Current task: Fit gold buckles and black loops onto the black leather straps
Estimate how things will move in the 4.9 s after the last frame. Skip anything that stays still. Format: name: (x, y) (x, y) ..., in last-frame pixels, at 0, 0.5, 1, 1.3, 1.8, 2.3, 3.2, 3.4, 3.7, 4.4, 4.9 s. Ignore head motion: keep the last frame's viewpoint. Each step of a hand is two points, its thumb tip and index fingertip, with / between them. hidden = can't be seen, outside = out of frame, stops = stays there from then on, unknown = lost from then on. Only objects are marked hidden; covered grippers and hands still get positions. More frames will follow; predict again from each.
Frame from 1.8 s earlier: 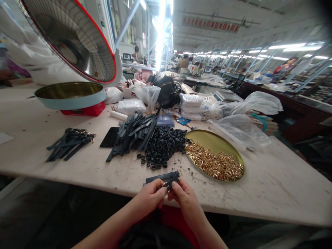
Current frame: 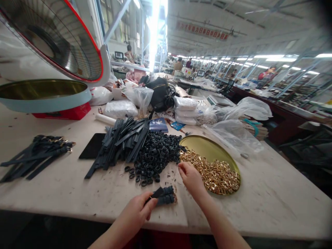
black leather strap: (155, 195) (154, 182) (160, 216) (165, 230) (158, 225) (159, 212) (164, 239) (163, 247) (163, 243) (162, 228) (164, 241)
small black loop: hidden (169, 173) (166, 214) (172, 227) (165, 221) hidden hidden hidden hidden hidden hidden
left hand: (158, 200)/(155, 210) (156, 185)/(153, 196) (159, 222)/(160, 232) (164, 237)/outside (159, 231)/(163, 221) (159, 212)/(155, 212) outside/(167, 237) outside/(169, 242) outside/(167, 246) (162, 237)/(162, 245) outside
right hand: (179, 170)/(176, 171) (170, 172)/(168, 176) (168, 211)/(158, 212) (174, 217)/(160, 217) (166, 218)/(167, 218) (168, 206)/(165, 213) (167, 236)/(165, 229) (168, 247)/(164, 246) (169, 243)/(165, 238) (167, 230)/(164, 229) (169, 242)/(165, 238)

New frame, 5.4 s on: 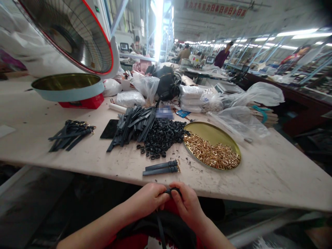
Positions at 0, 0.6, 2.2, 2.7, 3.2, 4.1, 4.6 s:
bunch of buckled black straps: (161, 168) (161, 168) (66, 130) hidden hidden hidden hidden
black leather strap: hidden hidden hidden hidden (106, 144) (151, 173) (153, 161)
left hand: (168, 196)/(168, 207) (171, 186)/(171, 197) (73, 132)/(80, 126) (106, 126)/(108, 122) (113, 132)/(113, 131) (154, 176)/(155, 177) (152, 164)/(155, 164)
right hand: (174, 192)/(170, 188) (176, 184)/(170, 179) unknown

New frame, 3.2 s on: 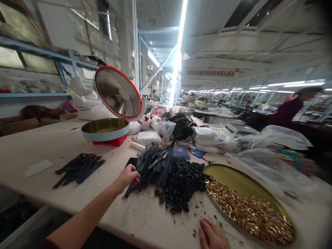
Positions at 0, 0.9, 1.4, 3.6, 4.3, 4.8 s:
black leather strap: (131, 187) (180, 237) (178, 215) (198, 241) (198, 209) (203, 217)
small black loop: hidden hidden (189, 209) (205, 237) hidden hidden
left hand: (138, 173)/(139, 172) (186, 243)/(185, 245) (178, 221)/(181, 222) unknown
right hand: (199, 228)/(199, 221) (201, 216)/(196, 214) (191, 211)/(189, 212) (206, 242)/(205, 239) (228, 194)/(227, 196) (225, 191)/(227, 192)

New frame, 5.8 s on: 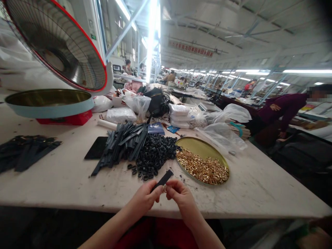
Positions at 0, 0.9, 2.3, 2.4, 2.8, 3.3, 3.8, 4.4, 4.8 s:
black leather strap: (160, 183) (164, 193) (159, 189) (158, 189) (159, 188) (162, 195) (163, 194) (162, 197) (162, 202)
gold buckle: (165, 187) (162, 195) hidden hidden hidden hidden (158, 191) (168, 190) (174, 198)
small black loop: hidden (170, 173) (170, 173) (168, 171) (171, 180) (165, 195) (163, 192) hidden hidden
left hand: (162, 187)/(161, 193) (165, 195)/(162, 202) (161, 187)/(160, 192) (159, 186)/(158, 191) (160, 188)/(158, 194) (163, 198)/(162, 205) (160, 193)/(159, 188) (162, 194)/(160, 195) (164, 208)/(168, 203)
right hand: (167, 187)/(167, 184) (167, 191)/(164, 193) (171, 170)/(170, 173) (170, 171)/(170, 171) (172, 183)/(172, 182) (166, 194)/(165, 193) (173, 184)/(165, 191) (166, 193)/(165, 195) (167, 196)/(167, 194)

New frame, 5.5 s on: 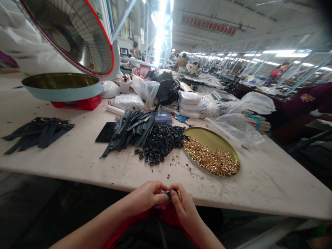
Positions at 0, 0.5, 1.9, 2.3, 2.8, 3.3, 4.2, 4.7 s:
black leather strap: (169, 194) (168, 188) (163, 173) stops
gold buckle: (178, 193) (178, 189) hidden hidden (182, 170) stops
black leather strap: hidden hidden hidden (133, 138) (160, 158) (161, 165) (169, 180) (166, 164)
small black loop: hidden hidden (162, 158) (171, 158) (173, 157) (173, 161) (169, 180) hidden
left hand: (168, 201)/(171, 201) (168, 190)/(167, 198) (139, 140)/(138, 143) (135, 140)/(137, 141) (155, 161)/(155, 163) (158, 169)/(159, 172) (165, 184)/(169, 187) (167, 168)/(168, 170)
right hand: (172, 193)/(168, 194) (173, 187)/(169, 182) (161, 161)/(161, 162) (169, 159)/(170, 158) (174, 155)/(174, 159) (175, 162)/(174, 159) (168, 180)/(167, 179) (184, 156)/(183, 156)

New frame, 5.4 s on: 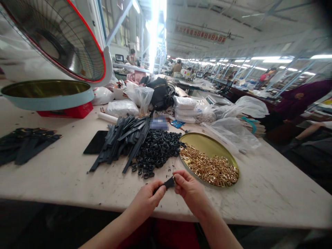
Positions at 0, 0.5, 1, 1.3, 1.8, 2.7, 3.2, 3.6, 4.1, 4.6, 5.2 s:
black leather strap: (165, 185) (167, 206) (163, 207) (164, 201) (164, 207) (142, 183) (152, 187) (156, 201) (157, 214) (161, 201) (163, 212)
gold buckle: (173, 178) (161, 206) (160, 207) (160, 205) (160, 208) hidden hidden (154, 203) (161, 209) (173, 196) hidden
small black loop: hidden hidden hidden hidden hidden (150, 177) (159, 182) (159, 199) hidden hidden hidden
left hand: (165, 187)/(165, 196) (162, 213)/(162, 215) (163, 209)/(161, 216) (161, 206)/(160, 211) (160, 208)/(158, 215) (143, 186)/(143, 191) (153, 188)/(153, 195) (155, 208)/(157, 198) (157, 213)/(153, 207) (159, 208)/(162, 205) (164, 218)/(170, 208)
right hand: (177, 174)/(176, 174) (165, 207)/(165, 208) (170, 196)/(167, 207) (164, 202)/(165, 204) (164, 208)/(164, 209) (154, 177)/(151, 179) (160, 179)/(161, 183) (160, 201)/(158, 201) (160, 213)/(154, 213) (165, 195)/(167, 194) (165, 211)/(163, 213)

